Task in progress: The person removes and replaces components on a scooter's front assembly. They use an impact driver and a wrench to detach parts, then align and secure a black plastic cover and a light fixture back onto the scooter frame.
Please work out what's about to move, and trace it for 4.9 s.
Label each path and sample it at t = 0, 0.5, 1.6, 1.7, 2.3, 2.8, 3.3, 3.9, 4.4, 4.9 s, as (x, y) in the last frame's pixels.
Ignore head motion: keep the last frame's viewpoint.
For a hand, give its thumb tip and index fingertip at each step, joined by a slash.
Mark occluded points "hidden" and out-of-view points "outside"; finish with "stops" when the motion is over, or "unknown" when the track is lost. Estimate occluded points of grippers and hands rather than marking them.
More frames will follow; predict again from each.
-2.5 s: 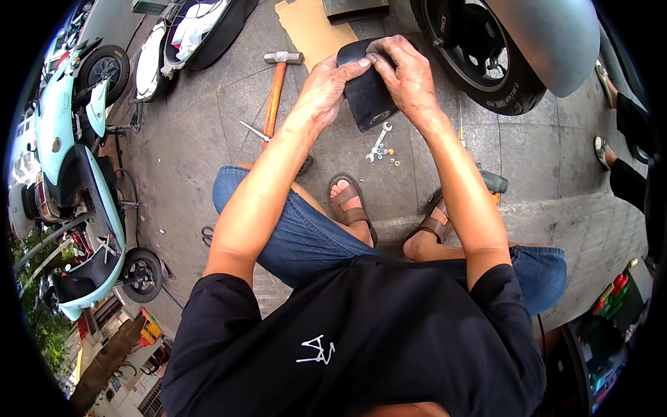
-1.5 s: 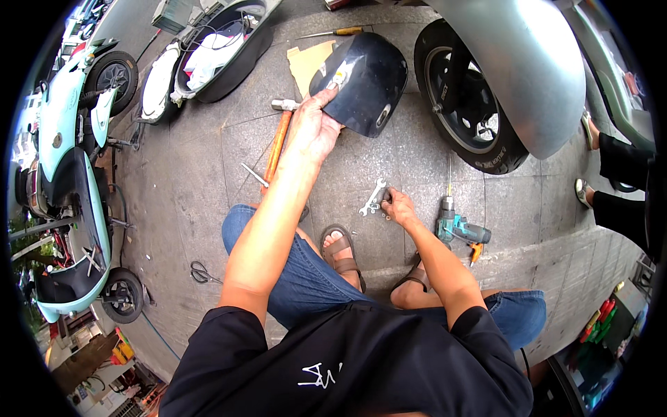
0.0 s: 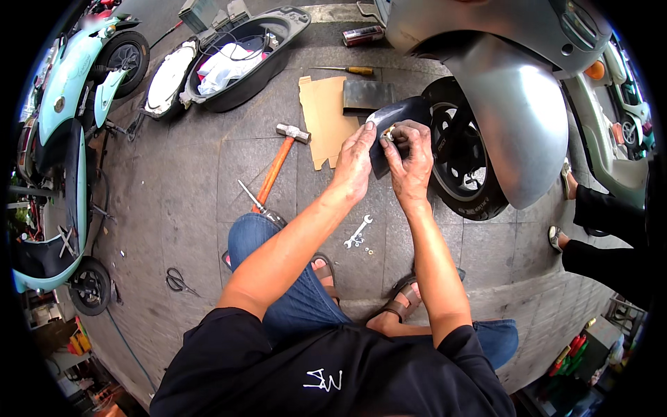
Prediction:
black tinted plastic windscreen: (396, 123) (399, 131) (399, 132) (389, 127) (377, 110) (397, 128) (430, 147) (489, 163) (495, 181) (479, 161)
small metal bolt: (389, 133) (394, 136) (409, 130) (400, 141) (376, 130) (384, 157) (425, 169) (505, 163) (498, 199) (490, 213)
left hand: (371, 124)/(386, 121) (378, 132)/(392, 131) (407, 140)/(414, 135) (390, 135)/(396, 139) (373, 140)/(365, 126) (384, 165)/(372, 148) (401, 202)/(402, 173) (353, 235)/(361, 228) (357, 242)/(359, 228) (356, 241)/(358, 233)
right hand: (387, 141)/(397, 132) (396, 145)/(403, 138) (407, 158)/(415, 136) (405, 166)/(408, 141) (381, 142)/(388, 142) (389, 162)/(381, 170) (437, 175)/(414, 163) (513, 152)/(490, 144) (506, 204)/(482, 179) (508, 214)/(494, 201)

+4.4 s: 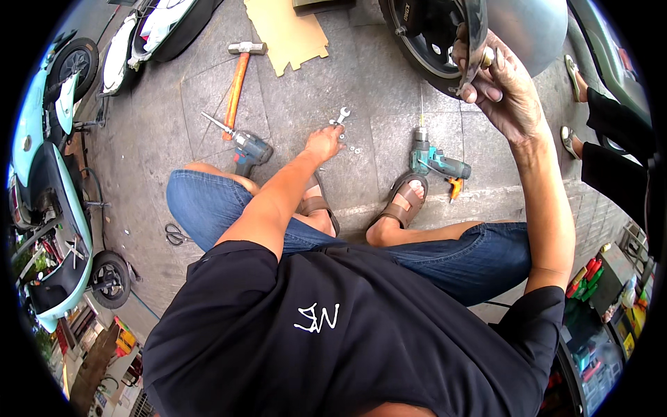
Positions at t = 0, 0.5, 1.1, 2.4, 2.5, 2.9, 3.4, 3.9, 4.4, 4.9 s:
black tinted plastic windscreen: (474, 31) (439, 1) outside hidden hidden hidden hidden hidden hidden hidden
small metal bolt: (487, 59) (486, 75) (517, 76) hidden hidden hidden hidden hidden hidden hidden
small metal nut: hidden hidden hidden (377, 72) (387, 65) (395, 12) hidden hidden hidden hidden
left hand: (342, 146)/(342, 130) (342, 145)/(343, 137) (338, 149)/(340, 143) (369, 65)/(376, 71) (380, 62)/(386, 66) outside/(406, 16) unknown
right hand: (498, 58)/(457, 34) (502, 67)/(479, 58) (538, 76)/(480, 27) unknown

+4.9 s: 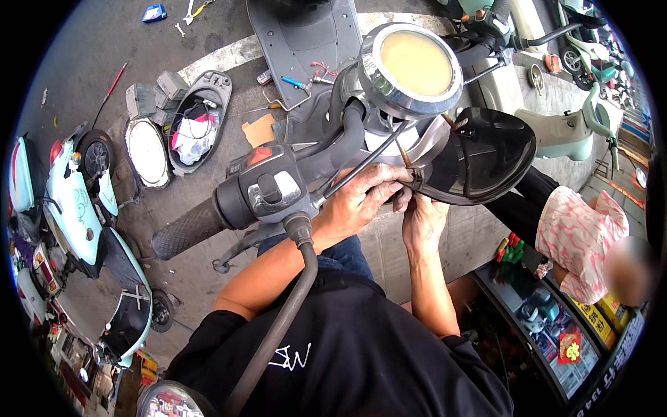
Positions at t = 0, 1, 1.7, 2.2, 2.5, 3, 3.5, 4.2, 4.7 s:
black tinted plastic windscreen: (475, 156) (480, 153) (462, 127) (431, 116) (417, 100) stops
small metal bolt: hidden hidden (422, 168) (404, 152) (396, 140) (397, 137) stops
left hand: (398, 186)/(405, 175) (397, 181)/(406, 171) (389, 164)/(396, 158) (382, 137)/(386, 133) (379, 120)/(385, 120) (385, 121)/(389, 123) (384, 122)/(387, 123) (383, 122)/(383, 125) (381, 119)/(375, 124)
right hand: (420, 179)/(410, 173) (419, 179)/(408, 173) (424, 166)/(416, 171) (407, 156)/(402, 163) (399, 145)/(393, 152) (402, 142)/(393, 149) stops

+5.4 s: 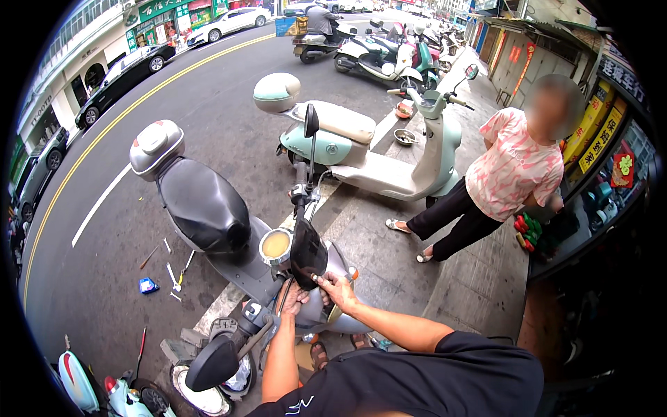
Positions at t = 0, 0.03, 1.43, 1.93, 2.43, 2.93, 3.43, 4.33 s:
left hand: (304, 278)/(304, 280) (303, 279)/(304, 280) (303, 278)/(306, 277) (302, 279)/(304, 280) (302, 280)/(303, 279) (300, 278)/(302, 280) (286, 319)/(288, 314) (296, 285)/(298, 281)

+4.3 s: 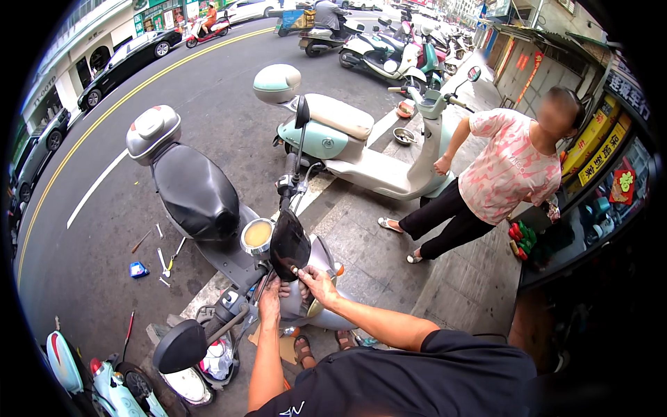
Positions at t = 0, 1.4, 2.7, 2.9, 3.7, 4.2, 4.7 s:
black tinted plastic windscreen: (289, 244) (314, 244) (311, 256) (307, 250) (301, 249) stops
small metal bolt: (295, 270) (315, 276) (309, 289) (307, 280) (306, 275) stops
left hand: (279, 277)/(281, 273) (293, 284)/(296, 280) (291, 282)/(295, 278) (293, 274)/(296, 271) (297, 274)/(299, 275) stops
right hand: (299, 271)/(300, 277) (314, 278)/(315, 282) (311, 288)/(309, 290) (309, 282)/(307, 285) (309, 278)/(309, 282) (304, 279)/(313, 278) (307, 278)/(314, 275)

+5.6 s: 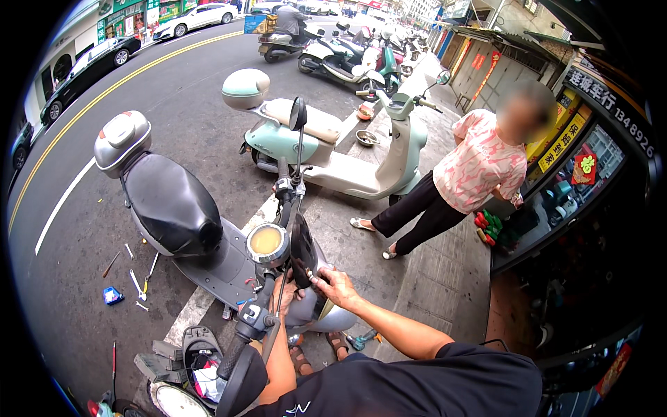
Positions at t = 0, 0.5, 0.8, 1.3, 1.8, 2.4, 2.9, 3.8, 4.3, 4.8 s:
left hand: (302, 276)/(305, 275) (302, 277)/(304, 274) (302, 273)/(306, 274) (302, 275)/(306, 273) (303, 275)/(306, 275) (303, 274)/(306, 273) (301, 276)/(302, 273) (289, 281)/(292, 275) (305, 410)/(303, 405) outside
right hand: (315, 279)/(319, 279) (314, 279)/(319, 280) (315, 279)/(318, 279) (315, 279)/(318, 280) (315, 279)/(318, 280) (315, 279)/(319, 280) (314, 278)/(317, 280) (311, 277)/(314, 279) (326, 287)/(326, 288) (353, 361)/(355, 360)

